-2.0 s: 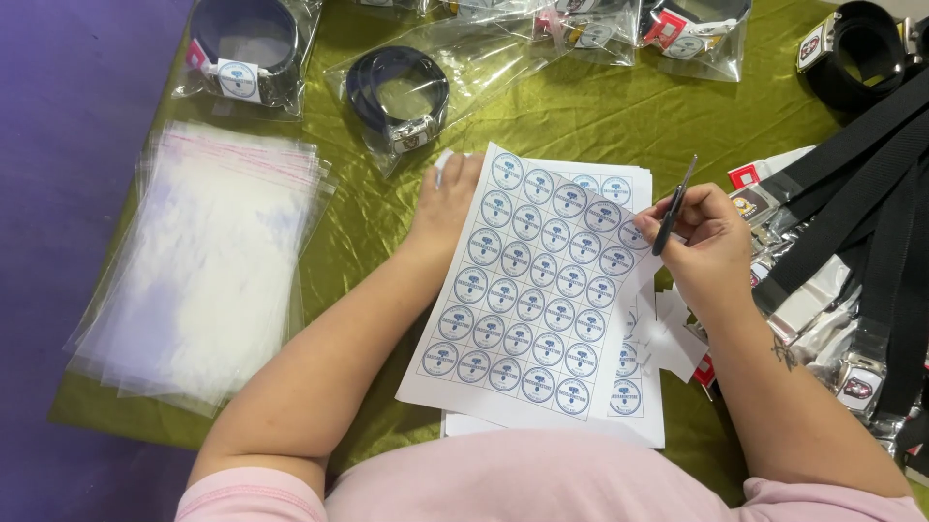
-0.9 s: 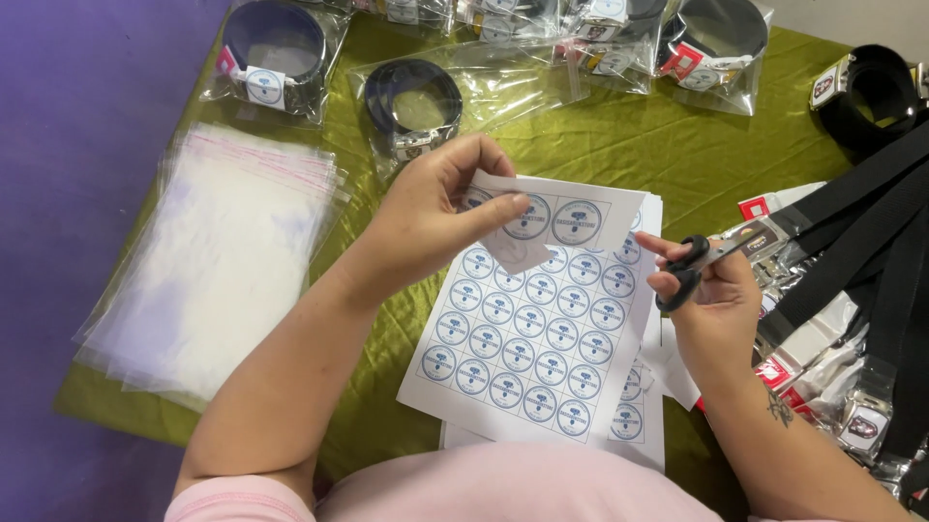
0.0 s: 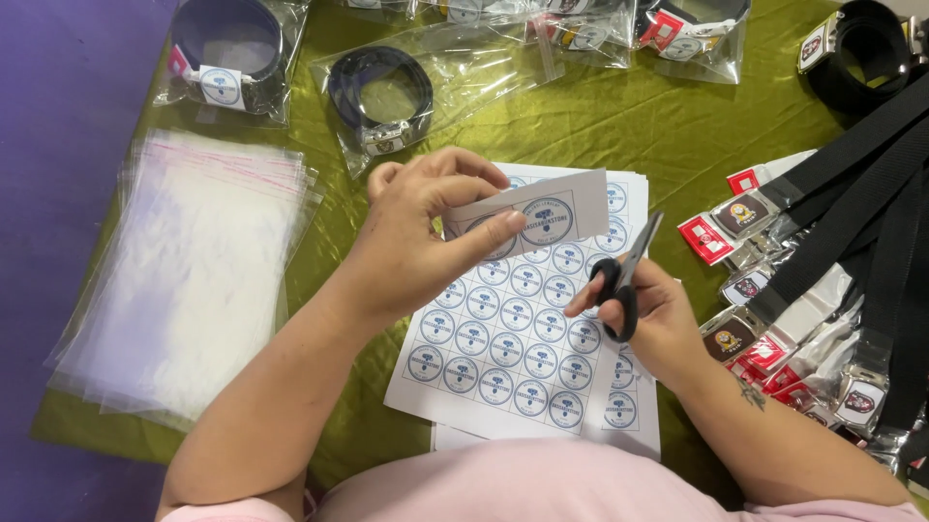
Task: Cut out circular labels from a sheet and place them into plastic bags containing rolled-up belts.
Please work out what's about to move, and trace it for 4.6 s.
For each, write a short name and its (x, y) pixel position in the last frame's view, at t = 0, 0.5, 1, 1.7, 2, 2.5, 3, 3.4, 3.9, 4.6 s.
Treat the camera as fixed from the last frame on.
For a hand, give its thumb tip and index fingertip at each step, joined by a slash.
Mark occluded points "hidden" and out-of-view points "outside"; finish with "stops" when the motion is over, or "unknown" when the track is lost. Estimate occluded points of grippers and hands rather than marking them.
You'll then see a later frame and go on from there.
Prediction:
black-handled scissors: (626, 278) (572, 325) stops
strip of circular labels: (528, 220) (523, 230) (528, 259) (533, 267) (531, 268) (532, 267) (531, 267) (528, 264) (526, 264) (531, 283)
left hand: (520, 222)/(510, 221) (503, 242)/(506, 247) (529, 250)/(483, 284) (531, 259)/(498, 284) (530, 259)/(498, 282) (530, 261)/(494, 284) (531, 260)/(496, 284) (528, 257)/(495, 284) (527, 255)/(499, 280) (535, 279)/(489, 296)
right hand: (593, 311)/(592, 290) (578, 367)/(546, 334) (587, 364)/(553, 344) (584, 361)/(551, 342) (583, 362)/(550, 339) (583, 362)/(551, 341) (582, 363)/(552, 340) (572, 360)/(555, 349) stops

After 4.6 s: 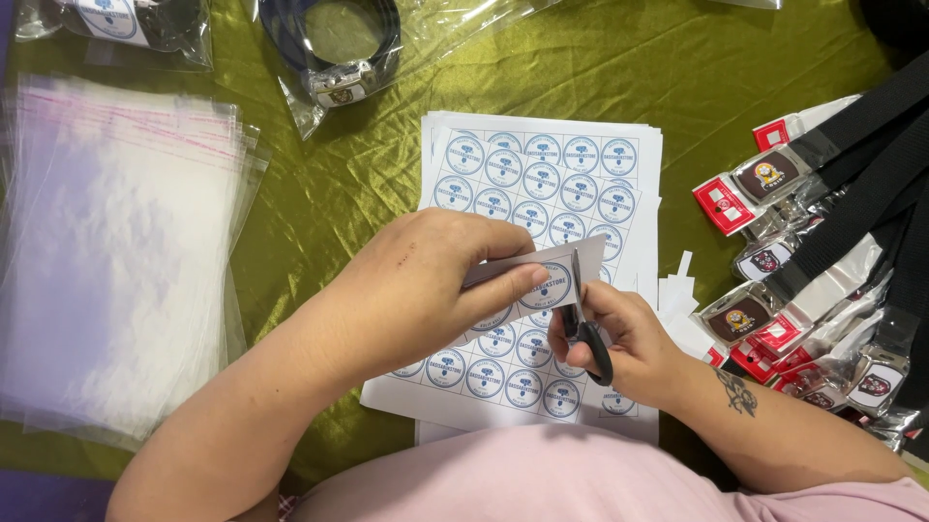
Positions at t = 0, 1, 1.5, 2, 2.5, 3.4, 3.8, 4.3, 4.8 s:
black-handled scissors: (581, 319) (646, 258) (586, 313) (585, 319) (579, 319) (561, 318) (560, 330) (560, 327) (566, 313)
strip of circular labels: (534, 278) (550, 275) (526, 212) (553, 250) (552, 251) (515, 270) (511, 294) (504, 306) (434, 319)
single circular label: hidden hidden hidden hidden hidden (567, 245) (564, 266) (563, 270) (511, 186)
left hand: (540, 274)/(484, 294) (541, 285)/(520, 289) (518, 202)/(485, 230) (549, 244)/(515, 260) (547, 245)/(514, 261) (508, 262)/(547, 251) (508, 294)/(568, 265) (509, 304)/(574, 265) (528, 222)/(522, 181)
right hand: (576, 356)/(558, 331) (595, 275)/(594, 276) (592, 365)/(540, 328) (589, 362)/(535, 330) (583, 356)/(542, 327) (547, 354)/(561, 346) (552, 368)/(578, 350) (545, 362)/(559, 353) (546, 345)/(577, 334)

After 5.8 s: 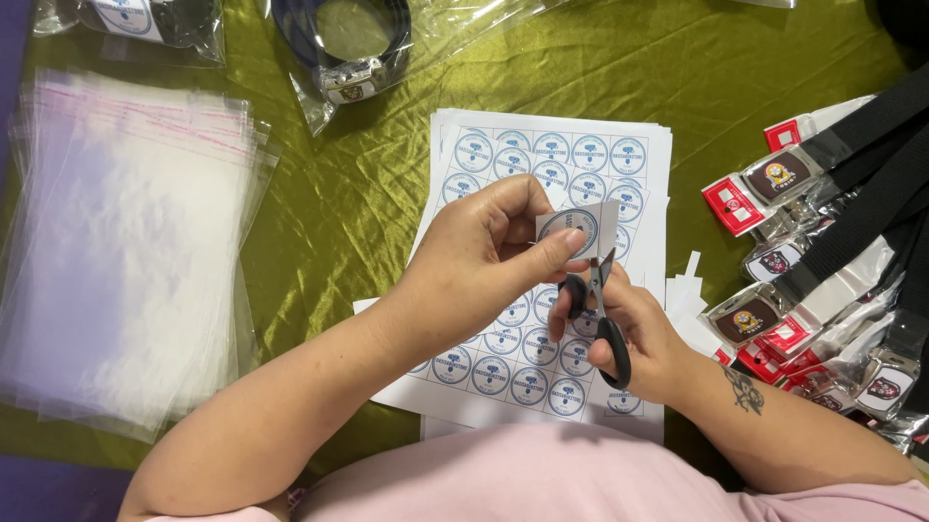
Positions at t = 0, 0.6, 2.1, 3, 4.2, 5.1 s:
black-handled scissors: (599, 313) (602, 310) (590, 297) (607, 254) (579, 301) (579, 301)
single circular label: (572, 233) (578, 237) (565, 244) (554, 216) (577, 64) (498, 166)
rolled belt in clear plastic bag: (347, 39) (347, 39) (347, 39) (347, 39) (347, 39) (439, 152)
left hand: (581, 239)/(539, 248) (581, 245)/(546, 251) (576, 235)/(550, 242) (568, 207)/(548, 210) (479, 128)/(482, 119) (316, 156)/(442, 118)
right hand: (599, 348)/(554, 297) (601, 345)/(557, 291) (577, 333)/(567, 333) (582, 281)/(585, 280) (598, 87)/(604, 79) (527, 197)/(545, 189)

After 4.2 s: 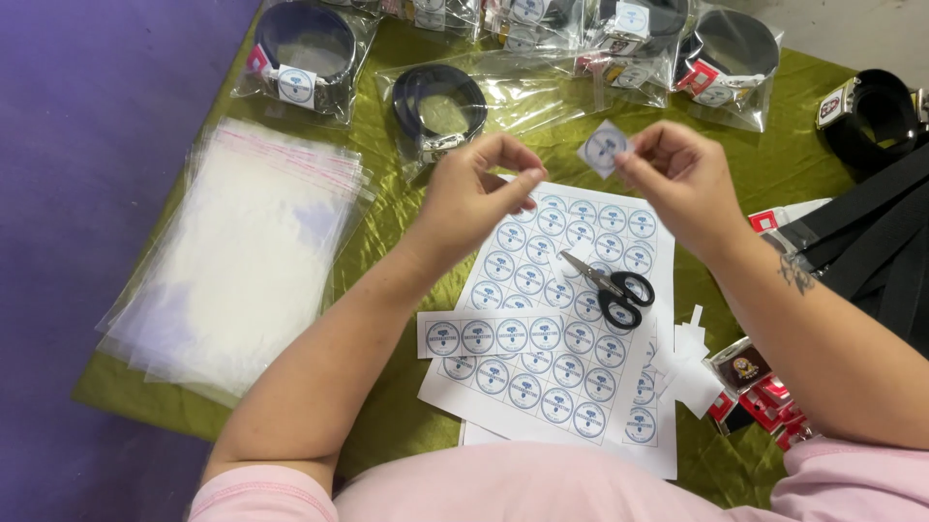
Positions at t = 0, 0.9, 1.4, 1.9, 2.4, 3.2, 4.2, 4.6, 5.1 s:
single circular label: (604, 148) (560, 193) (681, 252) (579, 259) (532, 243) (506, 240) (488, 238) (420, 210) (454, 247)
rolled belt in clear plastic bag: (443, 107) (502, 195) (467, 162) (509, 192) (515, 203) (518, 206) (522, 215) (454, 167) (459, 184)
left hand: (535, 180)/(537, 175) (405, 192)/(497, 178) (385, 176)/(434, 150) (422, 203)/(468, 177) (429, 212)/(481, 186) (435, 210)/(507, 200) (438, 207)/(510, 206) (347, 209)/(413, 165) (374, 269)/(393, 188)
right hand: (619, 165)/(623, 160) (578, 216)/(592, 209) (698, 275)/(709, 271) (594, 264)/(599, 257) (557, 259)/(552, 251) (530, 254)/(531, 240) (547, 271)/(518, 236) (618, 207)/(602, 199) (550, 235)/(543, 242)

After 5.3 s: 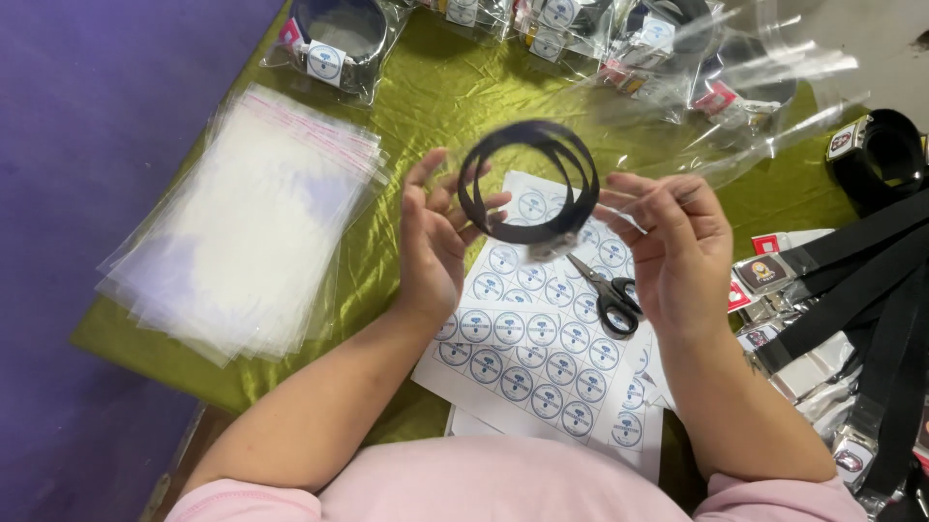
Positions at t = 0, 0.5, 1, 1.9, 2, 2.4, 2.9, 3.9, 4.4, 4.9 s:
rolled belt in clear plastic bag: (530, 183) (546, 223) (526, 214) (518, 214) (514, 212) (512, 213) (519, 244) (532, 200) (537, 186) (621, 83)
left hand: (405, 199)/(438, 156) (527, 215)/(514, 184) (483, 174)/(477, 161) (463, 161)/(461, 159) (458, 158)/(455, 154) (477, 172)/(466, 145) (466, 163)/(466, 157) (499, 190)/(496, 196) (499, 193)/(487, 181) (498, 190)/(500, 176)
right hand: (655, 191)/(655, 202) (647, 189)/(647, 184) (607, 193)/(606, 186) (621, 187)/(640, 171) (619, 189)/(640, 182) (594, 209)/(606, 178) (614, 202)/(614, 207) (579, 219)/(578, 194) (573, 216)/(571, 193) (658, 120)/(660, 111)

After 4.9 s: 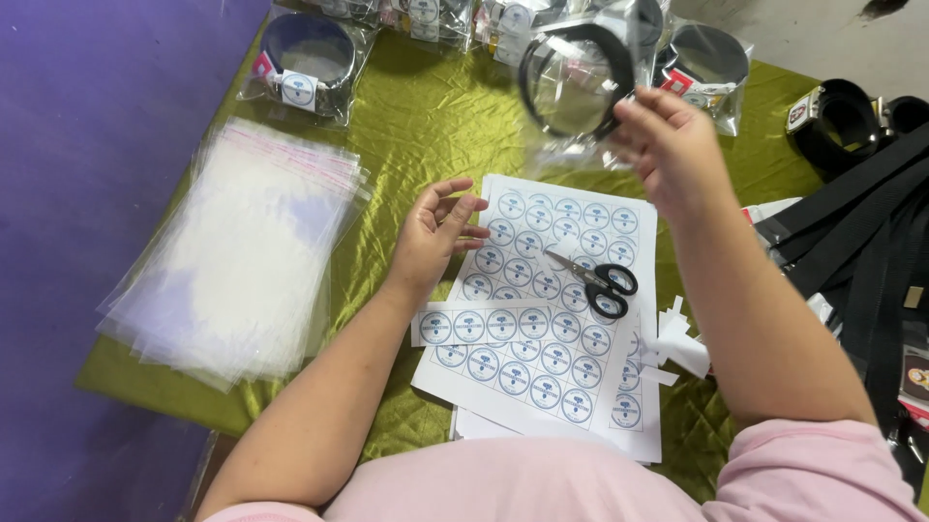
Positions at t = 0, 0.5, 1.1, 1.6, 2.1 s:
rolled belt in clear plastic bag: (576, 84) (708, 35) (692, 36) (696, 59) (696, 59)
left hand: (469, 199)/(471, 185) (447, 186)/(450, 179) (442, 183)/(446, 180) (458, 190)/(462, 188) (479, 186)/(480, 187)
right hand: (615, 116)/(617, 107) (739, 40)/(750, 47) (697, 24)/outside (713, 59)/(734, 21) outside

